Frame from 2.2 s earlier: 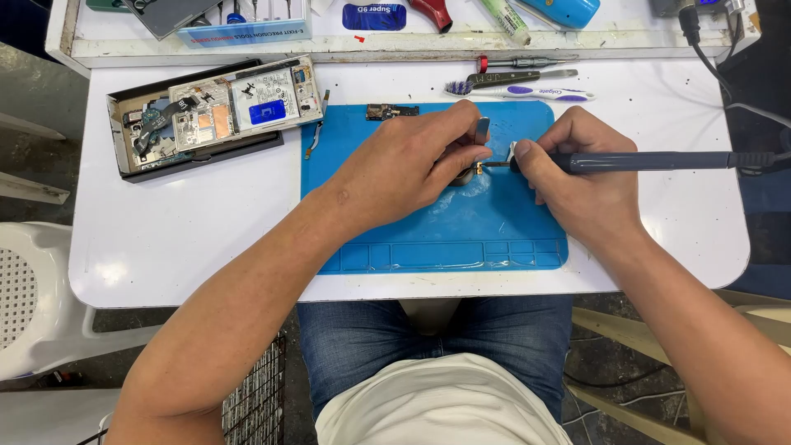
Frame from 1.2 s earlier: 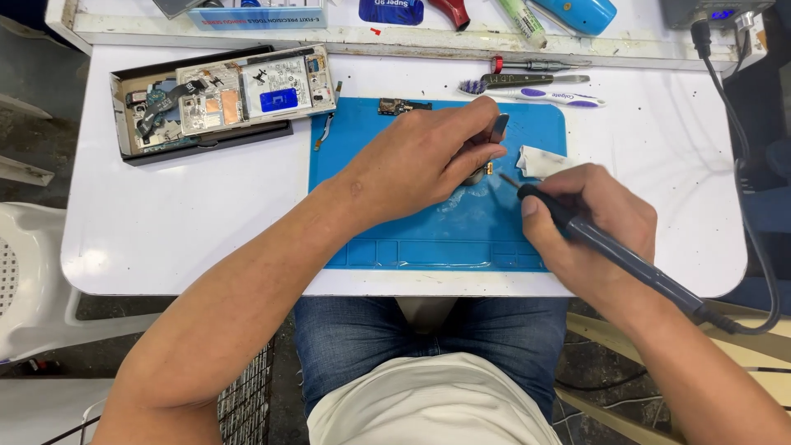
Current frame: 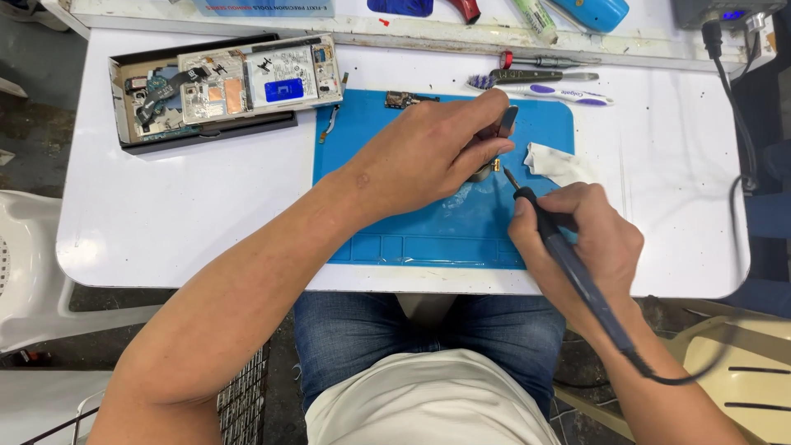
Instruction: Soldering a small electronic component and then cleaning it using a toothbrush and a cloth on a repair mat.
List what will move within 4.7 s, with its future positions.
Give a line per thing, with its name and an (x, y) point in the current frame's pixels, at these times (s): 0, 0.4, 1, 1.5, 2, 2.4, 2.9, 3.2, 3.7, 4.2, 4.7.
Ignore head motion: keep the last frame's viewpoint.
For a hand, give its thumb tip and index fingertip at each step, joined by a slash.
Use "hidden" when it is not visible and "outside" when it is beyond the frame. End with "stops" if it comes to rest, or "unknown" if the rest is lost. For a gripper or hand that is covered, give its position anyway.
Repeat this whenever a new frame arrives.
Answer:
dark gray soldering iron: (572, 266) (540, 262) (534, 262) (534, 259) (533, 262) (533, 265) (580, 265) (644, 192) stops
right hand: (523, 204)/(551, 205) (506, 201)/(531, 216) (505, 199)/(527, 214) (503, 199)/(527, 213) (506, 199)/(527, 217) (508, 202)/(530, 222) (536, 206)/(552, 198) (554, 162)/(574, 173) (552, 150)/(561, 172) stops

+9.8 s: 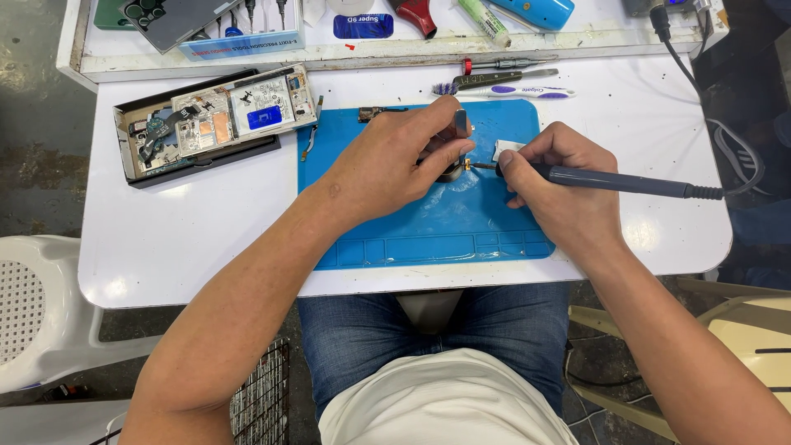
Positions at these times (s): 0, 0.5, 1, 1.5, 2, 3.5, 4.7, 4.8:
metal tweezers: (461, 124) (461, 124) (461, 124) (461, 123) (462, 123) (461, 123) (428, 86) (427, 83)
flex cable with gold connectors: (450, 174) (450, 175) (449, 175) (450, 174) (450, 173) (449, 174) (433, 172) (433, 172)
left hand: (470, 149)/(457, 140) (471, 150)/(457, 139) (471, 150)/(456, 137) (470, 149)/(455, 136) (471, 149)/(452, 139) (468, 150)/(456, 135) (435, 111)/(425, 99) (432, 105)/(425, 97)
right hand: (504, 151)/(518, 171) (504, 151)/(516, 169) (503, 149)/(515, 169) (504, 152)/(516, 173) (503, 152)/(516, 172) (504, 149)/(516, 167) outside outside

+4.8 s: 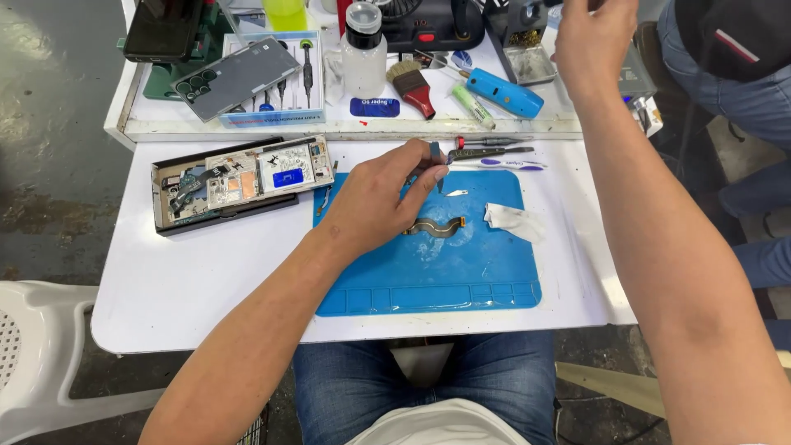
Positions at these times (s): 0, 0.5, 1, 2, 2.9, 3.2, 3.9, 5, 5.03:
metal tweezers: (436, 157) (438, 165) (435, 163) (454, 180) (449, 188) stops
white and purple toothbrush: (494, 163) (494, 163) (494, 163) (535, 158) (550, 212) (506, 143) (410, 43) (449, 60) (461, 77)
left hand: (442, 175)/(435, 168) (440, 176)/(442, 162) (429, 171)/(436, 140) (430, 185)/(452, 175) (444, 240)/(415, 241) (452, 215)/(423, 217) (371, 32)/(359, 35) (372, 52)/(346, 4) (383, 80)/(366, 48)
right hand: outside (543, 24)/(569, 22) (525, 176)/(532, 189) (559, 165)/(549, 165) (560, 229)/(555, 219) (510, 151)/(503, 132) (425, 46)/(419, 48) (464, 49)/(446, 60) (475, 67)/(457, 77)

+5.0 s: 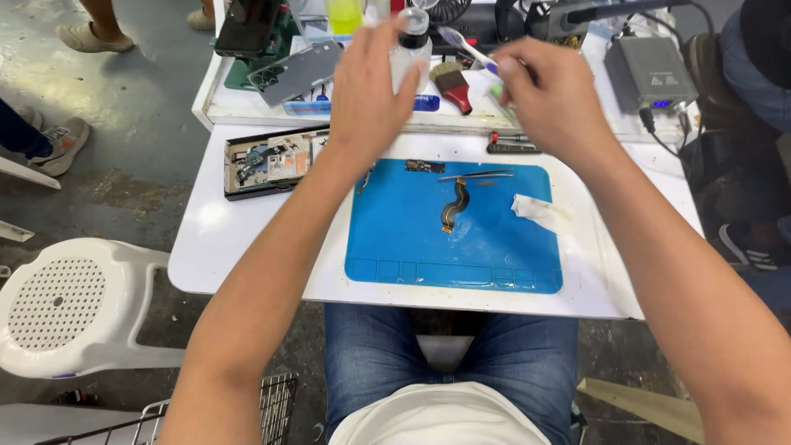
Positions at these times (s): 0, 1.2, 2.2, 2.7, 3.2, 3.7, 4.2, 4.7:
flex cable with gold connectors: (456, 205) (462, 225) (462, 214) (466, 214) (452, 223) (455, 232) stops
white and purple toothbrush: (492, 67) (550, 234) (519, 239) (495, 219) (517, 236) (497, 221) (527, 229) (504, 273)
left hand: (421, 69)/(408, 40) (473, 241)/(468, 221) (467, 245)/(465, 215) (465, 245)/(465, 215) (462, 242)/(464, 216) (483, 273)/(471, 219) (477, 273)/(471, 219) (449, 229)/(454, 232)
right hand: (504, 57)/(489, 68) (554, 241)/(548, 226) (534, 253)/(521, 238) (507, 231)/(493, 216) (534, 257)/(516, 235) (512, 237)/(495, 218) (536, 240)/(527, 220) (522, 295)/(506, 265)

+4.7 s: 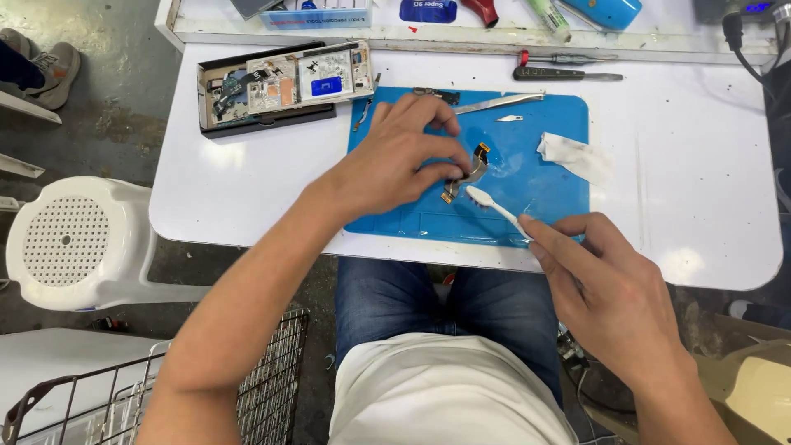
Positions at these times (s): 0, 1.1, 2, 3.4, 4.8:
flex cable with gold connectors: (470, 174) (471, 171) (474, 168) (476, 183) (450, 131)
white and purple toothbrush: (523, 227) (500, 221) (499, 218) (578, 130) (578, 130)
small white cloth: (573, 156) (573, 156) (573, 156) (562, 146) outside
left hand: (461, 173)/(467, 177) (461, 181)/(462, 174) (460, 185)/(454, 151) (477, 191)/(479, 174) (476, 114)/(497, 96)
right hand: (541, 254)/(526, 218) (517, 245)/(491, 218) (518, 241)/(490, 216) (575, 151)/(574, 152) outside

